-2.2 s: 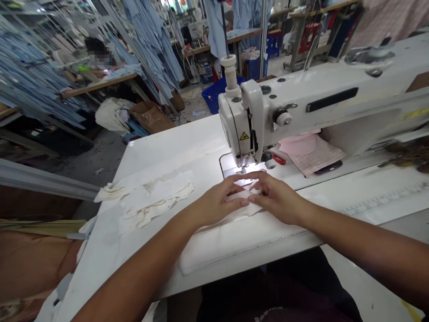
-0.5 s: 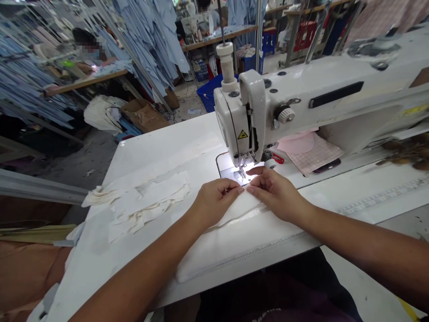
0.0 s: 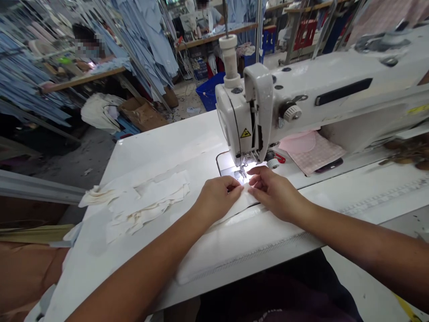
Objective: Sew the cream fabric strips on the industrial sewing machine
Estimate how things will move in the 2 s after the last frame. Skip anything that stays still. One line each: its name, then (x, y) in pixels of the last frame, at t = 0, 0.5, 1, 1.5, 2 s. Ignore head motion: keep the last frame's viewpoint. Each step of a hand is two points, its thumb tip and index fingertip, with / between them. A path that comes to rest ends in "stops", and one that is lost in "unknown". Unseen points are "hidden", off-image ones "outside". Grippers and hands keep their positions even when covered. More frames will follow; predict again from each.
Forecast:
cream fabric strip: (241, 199) (240, 191) (238, 184) (239, 183) (246, 184)
left hand: (241, 188)/(241, 194) (240, 182)/(236, 184) (238, 174)/(232, 176) (237, 172)/(230, 176) (239, 189)/(248, 189)
right hand: (251, 189)/(245, 178) (256, 192)/(252, 194) (251, 190)/(246, 182) (251, 188)/(245, 180) (261, 190)/(250, 190)

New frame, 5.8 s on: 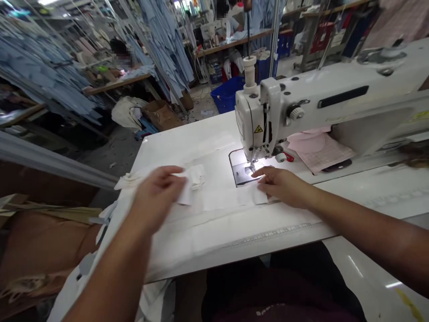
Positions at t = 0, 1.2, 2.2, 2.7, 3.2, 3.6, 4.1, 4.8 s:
cream fabric strip: (186, 191) (240, 193) (254, 189) (252, 189) (252, 189) (251, 181) (249, 177) (252, 176)
left hand: (201, 179)/(196, 174) (239, 191)/(228, 193) (255, 180)/(252, 183) (252, 178)/(251, 183) (251, 183)/(250, 186) (251, 172)/(245, 175) (248, 168)/(243, 170) (247, 170)/(250, 175)
right hand: (259, 187)/(251, 180) (256, 186)/(250, 169) (259, 180)/(256, 168) (259, 178)/(257, 168) (262, 185)/(259, 191) (263, 181)/(261, 183) (261, 180)/(259, 177) (269, 181)/(258, 180)

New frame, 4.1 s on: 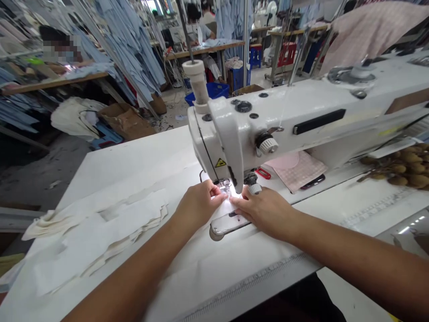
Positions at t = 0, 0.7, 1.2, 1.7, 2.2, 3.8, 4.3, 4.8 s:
cream fabric strip: (225, 207) (228, 206) (233, 206) (225, 196) (226, 195) hidden hidden hidden
left hand: (223, 195)/(216, 198) (220, 201)/(225, 205) (225, 214)/(234, 214) (218, 199)/(224, 202) (216, 195)/(222, 199) outside outside unknown
right hand: (239, 208)/(236, 204) (248, 209)/(236, 208) (246, 212)/(237, 210) (238, 205)/(231, 198) (239, 203)/(234, 201) unknown

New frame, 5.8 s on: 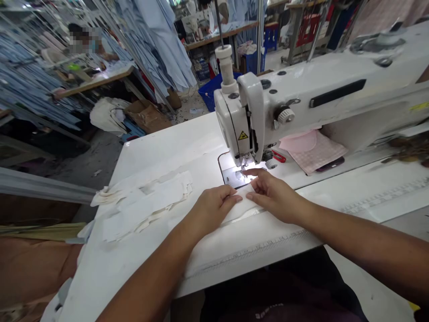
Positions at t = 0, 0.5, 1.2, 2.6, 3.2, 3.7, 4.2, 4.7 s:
cream fabric strip: (241, 204) (243, 204) (243, 204) (243, 198) (239, 186) (239, 185) (248, 182) (247, 179)
left hand: (239, 196)/(232, 208) (242, 195)/(241, 201) (240, 193)/(240, 199) (242, 187)/(240, 188) (239, 175)/(235, 176) (237, 174)/(234, 177) (241, 188)/(250, 191) (239, 183)/(248, 186)
right hand: (248, 194)/(242, 176) (250, 191)/(241, 177) (248, 191)/(243, 176) (253, 195)/(252, 201) (252, 191)/(247, 184) (251, 189)/(247, 184) (260, 188)/(250, 191) (258, 187)/(250, 186)

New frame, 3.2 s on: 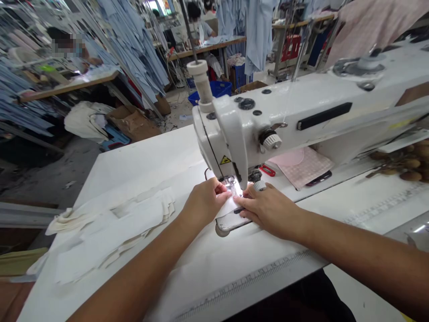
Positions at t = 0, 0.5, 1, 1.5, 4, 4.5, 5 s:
cream fabric strip: (228, 206) (228, 205) (238, 202) (236, 198) hidden hidden hidden
left hand: (228, 192)/(224, 195) (226, 192)/(223, 195) (229, 211)/(239, 212) (227, 205)/(237, 207) outside outside unknown
right hand: (242, 211)/(237, 203) (241, 209)/(236, 202) (250, 210)/(240, 212) (248, 207)/(240, 205) unknown

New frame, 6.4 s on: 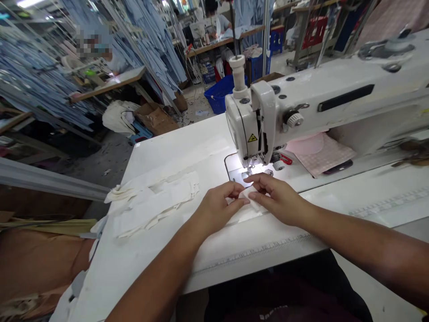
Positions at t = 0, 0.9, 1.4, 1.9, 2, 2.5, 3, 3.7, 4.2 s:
cream fabric strip: (245, 204) (244, 205) (245, 204) (245, 204) (244, 203) (246, 201) (245, 186) (244, 185) (254, 183)
left hand: (247, 199)/(244, 197) (249, 194)/(245, 199) (242, 191)/(243, 200) (244, 191)/(243, 196) (244, 190)/(242, 195) (246, 189)/(246, 192) (245, 177)/(241, 180) (246, 174)/(239, 176) (246, 187)/(256, 192)
right hand: (251, 193)/(243, 183) (251, 191)/(246, 181) (252, 189)/(247, 180) (252, 187)/(248, 179) (253, 187)/(249, 178) (260, 191)/(257, 197) (259, 188)/(260, 190) (260, 187)/(256, 185) (273, 187)/(257, 190)

